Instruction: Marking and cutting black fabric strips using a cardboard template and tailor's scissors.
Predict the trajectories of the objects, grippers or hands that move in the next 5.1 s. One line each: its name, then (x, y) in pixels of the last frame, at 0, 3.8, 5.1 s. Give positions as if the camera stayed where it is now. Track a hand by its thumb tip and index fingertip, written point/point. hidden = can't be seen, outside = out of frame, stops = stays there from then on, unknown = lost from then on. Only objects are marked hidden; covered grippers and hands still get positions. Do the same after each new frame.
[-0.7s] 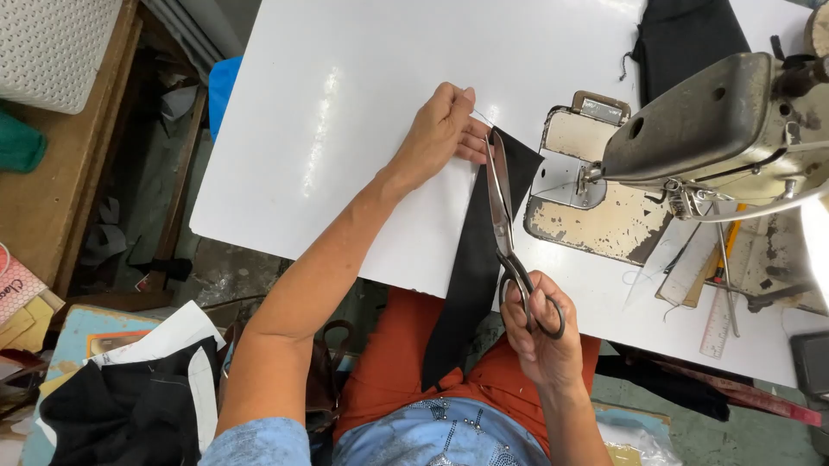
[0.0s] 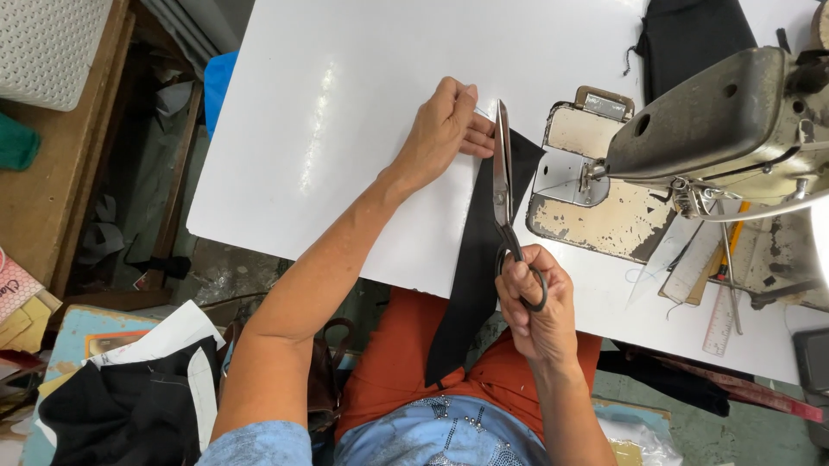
metal tailor's scissors: (506, 227) (654, 227) (654, 227)
black fabric strip: (474, 265) (464, 175) (447, 144)
curved brown cardboard template: (707, 269) (707, 269) (721, 281)
left hand: (474, 88)/(473, 112) (461, 65)/(442, 30) (425, 46)/(419, 20)
right hand: (518, 266)/(520, 275) (689, 299)/(695, 290) (753, 287)/(760, 271)

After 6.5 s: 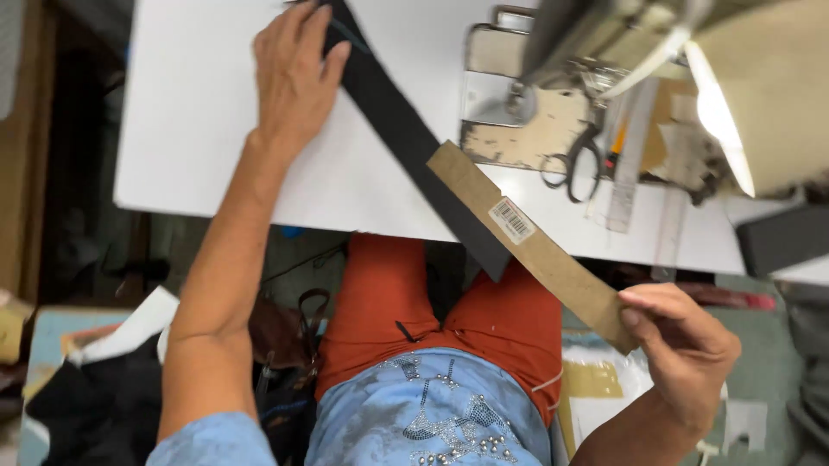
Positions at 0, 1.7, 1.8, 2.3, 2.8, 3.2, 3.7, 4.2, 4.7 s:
black fabric strip: (404, 133) (444, 130) stops
curved brown cardboard template: (531, 249) (451, 187) (449, 186) (388, 123) (393, 116) stops
thin blue string: (347, 32) hidden outside stops
right hand: (630, 312)/(632, 305) (457, 231)/(470, 183) (455, 230)/(471, 183) (393, 158)/(406, 116) (399, 154)/(411, 114) (406, 157)/(414, 117) stops

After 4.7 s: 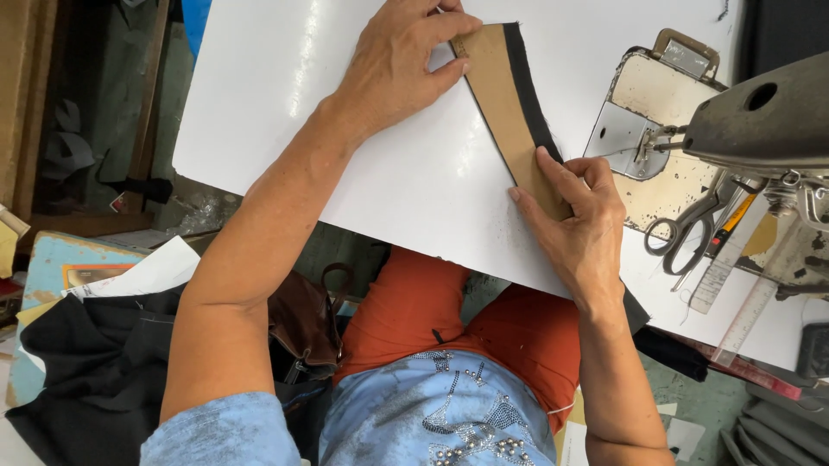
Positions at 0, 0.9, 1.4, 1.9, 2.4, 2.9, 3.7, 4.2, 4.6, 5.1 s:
curved brown cardboard template: (517, 145) (518, 145) (515, 143) (518, 143) (519, 141) (524, 161) stops
white tailor's chalk: hidden hidden hidden hidden hidden hidden hidden (688, 238) (585, 151) (554, 138)
left hand: (462, 57)/(475, 27) (462, 59)/(485, 28) (481, 84)/(478, 66) (516, 137)/(482, 68) (528, 155)/(486, 59) (527, 156)/(491, 64) (526, 154)/(492, 51) (524, 150)/(492, 44) (525, 153)/(489, 48) (524, 151)/(481, 65)
right hand: (517, 194)/(539, 151) (522, 192)/(539, 150) (521, 194)/(537, 158) (522, 194)/(542, 156) (525, 200)/(548, 161) (800, 243)/(799, 225) (780, 189)/(792, 166) (685, 240)/(699, 232) (578, 164)/(593, 127) (555, 135)/(556, 119)

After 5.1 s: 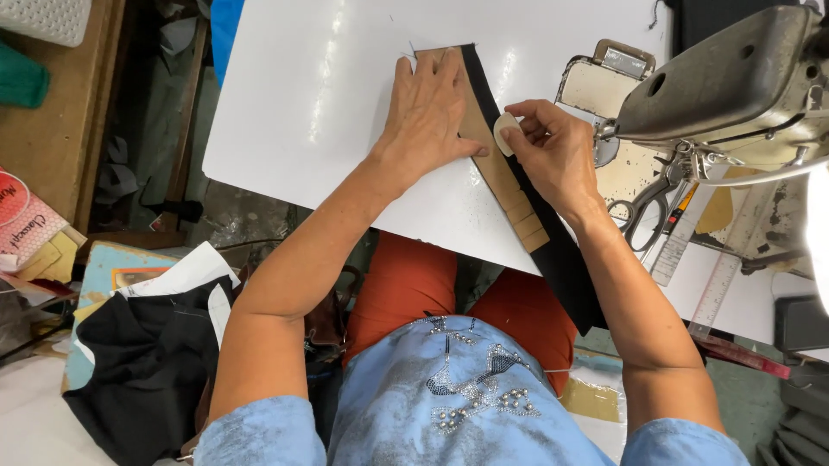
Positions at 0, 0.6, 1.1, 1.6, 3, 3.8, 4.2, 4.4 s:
white tailor's chalk: (506, 133) (485, 92) (464, 26) (506, 145) (466, 35) (478, 66) (468, 30) (476, 66)
left hand: (491, 149)/(449, 81) (492, 145)/(445, 89) (490, 146)/(441, 113) (485, 143)/(447, 109) (489, 147)/(451, 109) (489, 145)/(450, 97) (487, 148)/(452, 98) (482, 143)/(452, 105)
right hand: (506, 131)/(506, 118) (489, 95)/(486, 88) (474, 27)/(470, 19) (505, 139)/(507, 133) (475, 48)/(462, 24) (485, 72)/(474, 50) (476, 43)/(464, 24) (488, 77)/(471, 59)

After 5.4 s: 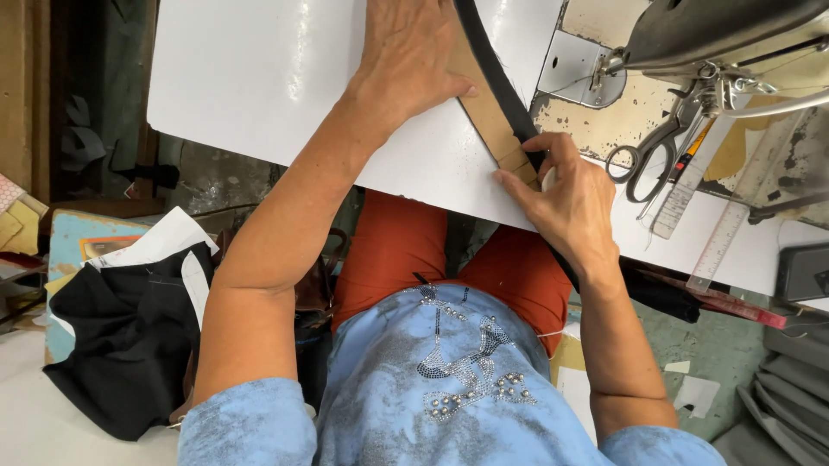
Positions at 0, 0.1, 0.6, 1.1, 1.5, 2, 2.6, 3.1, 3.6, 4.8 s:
white tailor's chalk: (549, 179) (548, 179) (552, 175) (551, 176) (559, 173) (537, 137) (512, 100) (497, 69) (534, 144) (557, 160)
left hand: (479, 87)/(442, 2) (479, 87)/(442, 7) (478, 90)/outside (466, 88)/(478, 93) (511, 158)/(491, 107) (510, 161)/(490, 111) (508, 162)/(486, 111) (511, 165)/(484, 138) (501, 161)/(478, 137) (518, 165)/(478, 124)
right hand: (503, 174)/(533, 148) (500, 175)/(531, 152) (504, 175)/(533, 161) (504, 175)/(532, 161) (522, 168)/(537, 144) (538, 143)/(544, 125) (516, 107)/(515, 91) (504, 72)/(500, 65) (540, 142)/(532, 136) (565, 158)/(560, 147)

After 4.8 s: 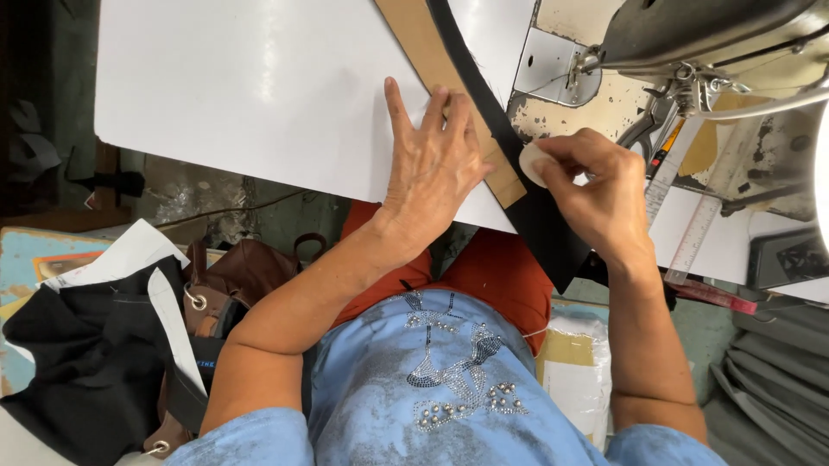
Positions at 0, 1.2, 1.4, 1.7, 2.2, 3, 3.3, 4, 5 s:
black fabric strip: (497, 122) (436, 43) (508, 113) stops
curved brown cardboard template: (449, 85) (386, 139) (377, 276) (387, 143) (414, 59) (479, 121) (475, 121) (478, 136) (477, 134)
white tailor's chalk: (534, 162) (506, 110) (521, 176) (524, 242) (548, 231) (554, 222) (545, 218) hidden hidden
left hand: (496, 167)/(453, 126) (423, 245)/(430, 230) (337, 332)/(339, 309) (310, 101)/(194, 71) (485, 96)/(479, 95) (486, 102)/(492, 98) (482, 97)/(483, 97) (485, 115)/(486, 110) (483, 115)/(485, 113)
right hand: (542, 160)/(537, 148) (509, 101)/(494, 97) (485, 178)/(482, 116) (477, 242)/(473, 246) (513, 209)/(511, 192) (516, 199)/(534, 169) (518, 184)/(528, 160) (515, 182)/(518, 165) (522, 178)/(509, 167)

